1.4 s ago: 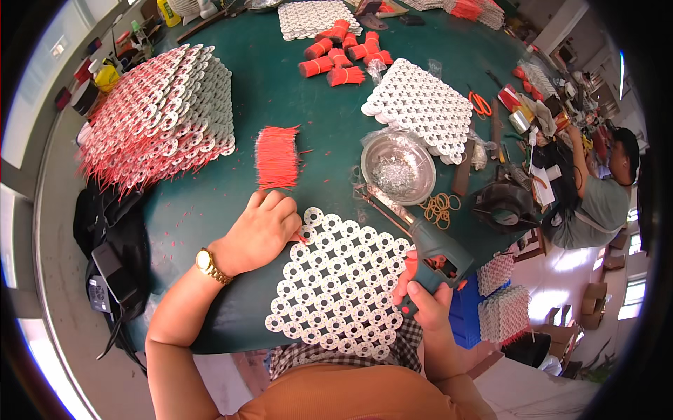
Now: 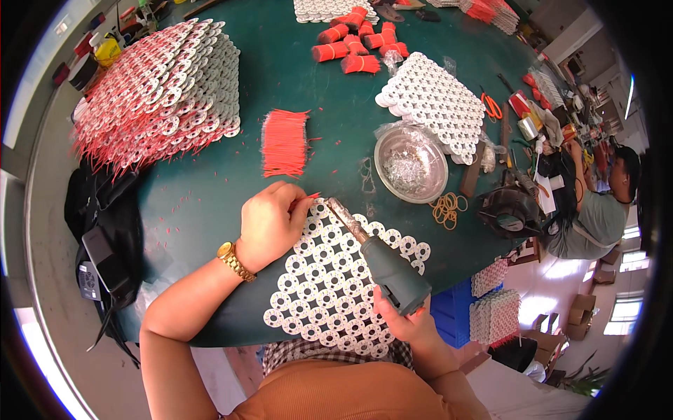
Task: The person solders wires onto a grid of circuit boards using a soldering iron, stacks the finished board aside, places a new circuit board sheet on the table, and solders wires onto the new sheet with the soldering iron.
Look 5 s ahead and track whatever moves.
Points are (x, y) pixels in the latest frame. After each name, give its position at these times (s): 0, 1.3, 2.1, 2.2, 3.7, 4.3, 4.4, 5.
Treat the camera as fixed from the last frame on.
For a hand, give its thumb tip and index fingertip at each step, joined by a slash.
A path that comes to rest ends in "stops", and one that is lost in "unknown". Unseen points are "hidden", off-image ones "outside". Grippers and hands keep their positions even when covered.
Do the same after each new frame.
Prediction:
green soldering gun: (379, 255) (402, 261) (387, 266) (386, 265) (416, 276) (376, 267) (376, 269) (397, 271)
small bunch of red wires: (312, 196) (309, 189) (319, 206) (319, 205) (304, 205) (311, 212) stops
left hand: (307, 200)/(300, 201) (304, 194)/(299, 194) (317, 209)/(309, 209) (318, 208)/(310, 209) (299, 203)/(292, 202) (304, 219)/(296, 220) stops
right hand: (372, 308)/(376, 290) (384, 306)/(390, 279) (375, 314)/(381, 303) (374, 313)/(380, 302) (396, 311)/(397, 305) (370, 310)/(374, 294) (369, 310)/(374, 293) (384, 308)/(387, 293)

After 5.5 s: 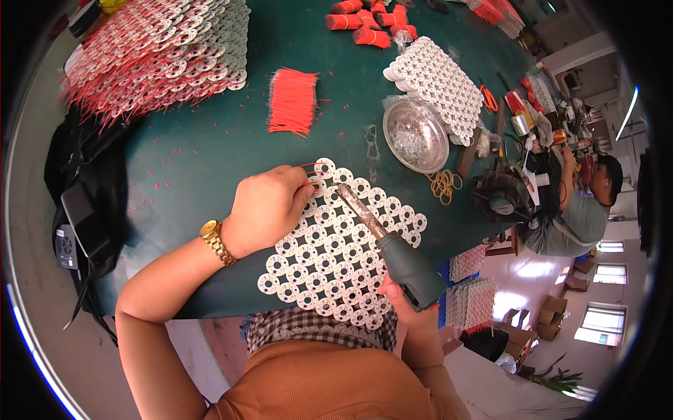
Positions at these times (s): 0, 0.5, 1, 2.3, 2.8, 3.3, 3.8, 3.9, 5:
green soldering gun: (393, 249) (383, 245) (383, 247) (445, 259) (428, 269) (447, 255) (358, 266) (358, 265) (350, 257)
white circuit board sheet: (340, 245) (340, 245) (340, 245) (340, 245) (343, 240) (350, 224) stops
small bunch of red wires: (313, 184) (314, 186) (315, 185) hidden hidden (291, 161) (285, 186) stops
left hand: (308, 188)/(301, 188) (308, 191)/(299, 191) (309, 188)/(297, 190) (310, 190)/(300, 190) (300, 176)/(291, 176) (281, 160)/(277, 155) (277, 189)/(271, 189) stops
right hand: (380, 285)/(386, 270) (375, 285)/(379, 267) (374, 286)/(379, 269) (441, 297)/(420, 274) (422, 296)/(399, 275) (426, 293)/(414, 263) (338, 308)/(336, 279) (336, 305)/(338, 281) (334, 299)/(339, 287)

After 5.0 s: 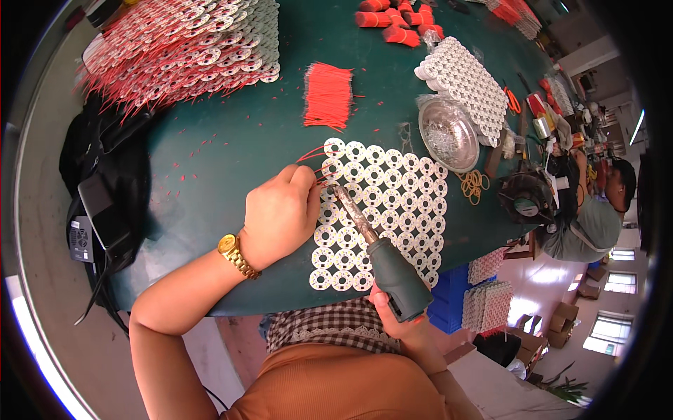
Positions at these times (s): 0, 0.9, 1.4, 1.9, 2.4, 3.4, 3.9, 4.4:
green soldering gun: (383, 254) (394, 270) (389, 261) (389, 264) (400, 264) (399, 262) (410, 270) (386, 286)
small bunch of red wires: (322, 184) (326, 197) (327, 196) (329, 196) (325, 195) (315, 191) (294, 201) (301, 213)
left hand: (312, 189)/(307, 187) (317, 199)/(310, 201) (315, 199)/(310, 198) (316, 197)/(309, 198) (319, 199)/(309, 195) (316, 197)/(307, 195) (284, 198)/(276, 193) (304, 216)/(299, 213)
right hand: (365, 297)/(371, 285) (377, 304)/(380, 293) (373, 302)/(378, 287) (374, 300)/(378, 291) (381, 302)/(385, 277) (384, 300)/(385, 275) (388, 307)/(391, 279) (370, 307)/(371, 303)

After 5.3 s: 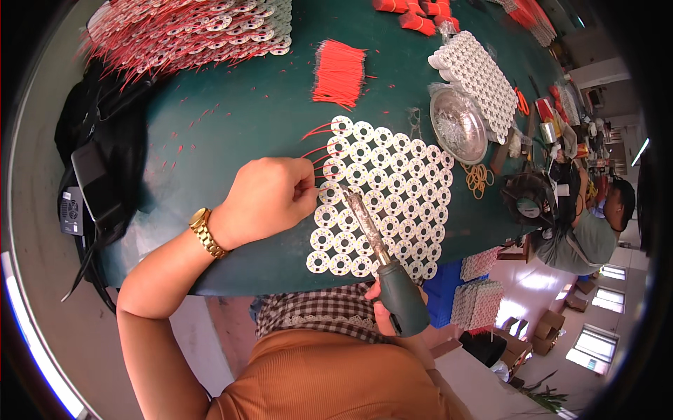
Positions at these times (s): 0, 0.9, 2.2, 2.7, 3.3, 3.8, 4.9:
green soldering gun: (392, 276) (394, 278) (410, 276) (410, 287) (402, 279) (400, 278) (382, 274)
small bunch of red wires: hidden hidden hidden hidden (324, 79) (316, 42) (307, 207)
left hand: (307, 193)/(301, 188) (316, 197)/(316, 193) (320, 196)/(315, 194) (322, 95)/(326, 89) (320, 79)/(323, 67) (308, 59)/(305, 56) (298, 217)/(295, 219)
right hand: (376, 287)/(376, 282) (376, 300)/(375, 290) (385, 309)/(388, 281) (392, 309)/(399, 286) (384, 300)/(388, 285) (380, 302)/(384, 281) (368, 301)/(369, 292)

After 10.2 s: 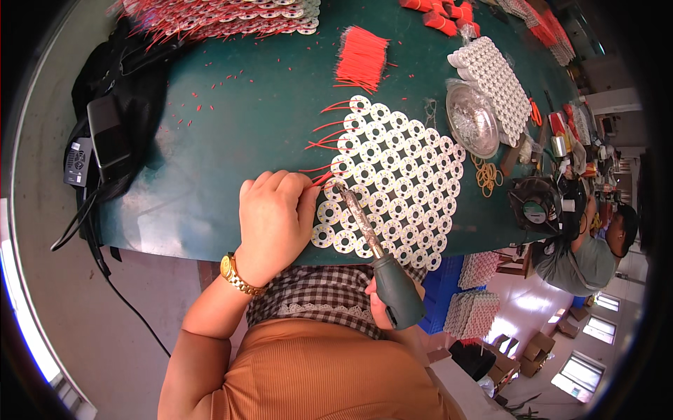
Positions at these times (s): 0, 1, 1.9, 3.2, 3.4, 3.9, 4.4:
green soldering gun: (386, 270) (425, 230) (441, 246) (380, 279) (371, 285) (396, 287) (393, 291)
small bunch of red wires: hidden (359, 258) (388, 243) (320, 194) (323, 192) (323, 191) (308, 207)
right hand: (373, 285)/(372, 285) (370, 275)/(397, 235) (389, 268)/(415, 249) (361, 307)/(367, 292) (349, 313)/(361, 293) (372, 301)/(376, 288) (368, 309)/(371, 292)

